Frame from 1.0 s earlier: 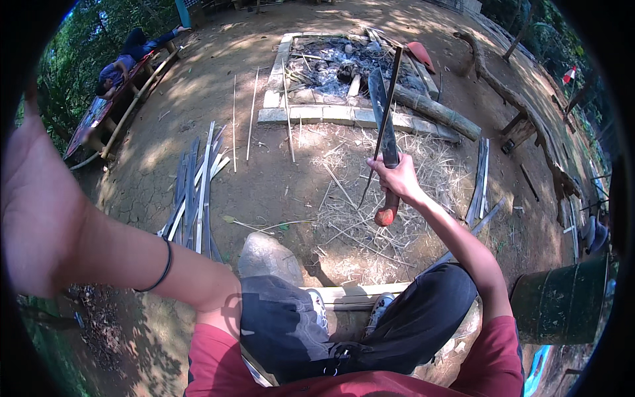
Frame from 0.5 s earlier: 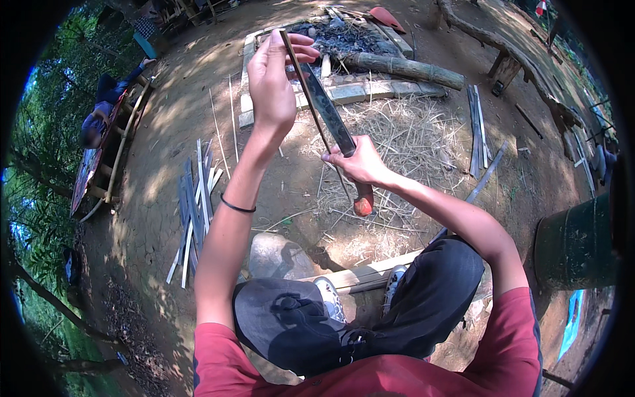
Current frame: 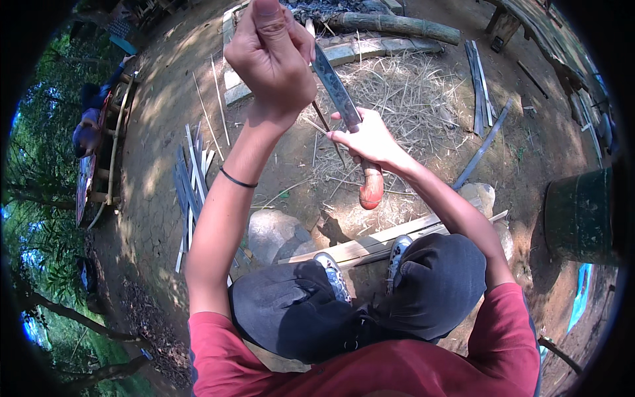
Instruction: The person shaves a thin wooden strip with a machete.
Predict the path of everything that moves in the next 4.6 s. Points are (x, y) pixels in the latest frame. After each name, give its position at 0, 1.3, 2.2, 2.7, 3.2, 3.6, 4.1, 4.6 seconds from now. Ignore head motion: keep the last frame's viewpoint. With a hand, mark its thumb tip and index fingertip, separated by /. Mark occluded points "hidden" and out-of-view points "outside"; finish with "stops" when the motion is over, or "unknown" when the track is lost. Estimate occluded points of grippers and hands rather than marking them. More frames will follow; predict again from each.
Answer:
machete with reddish wooden handle: (347, 111) (337, 128) (354, 146) (361, 155) (357, 162) (360, 177) (359, 167) (353, 120)
thin wooden strip: (316, 106) hidden hidden (324, 70) (321, 71) (341, 66) (352, 54) (315, 73)
right hand: (332, 137)/(339, 119) (359, 164)/(362, 156) (362, 170)/(364, 160) (367, 173)/(368, 165) (362, 177)/(366, 171) (366, 189)/(371, 186) (365, 178)/(365, 177) (347, 147)/(346, 149)

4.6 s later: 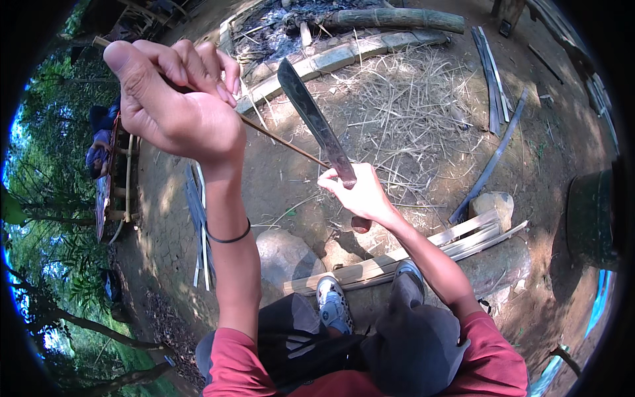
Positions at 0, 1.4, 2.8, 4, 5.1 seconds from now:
machete with reddish wooden handle: (332, 149) (327, 144) (322, 193) (329, 185) (349, 200)
thin wooden strip: (252, 124) (214, 118) (313, 164) (307, 155) (303, 158)
left hand: (107, 64)/(176, 76) (215, 148)/(254, 135) (235, 129)/(260, 157) (246, 127)/(270, 139) (234, 137)/(265, 160)
right hand: (326, 182)/(327, 183) (316, 179)/(319, 176) (340, 216)/(343, 211) (345, 214)/(344, 210) (352, 217)/(353, 210)

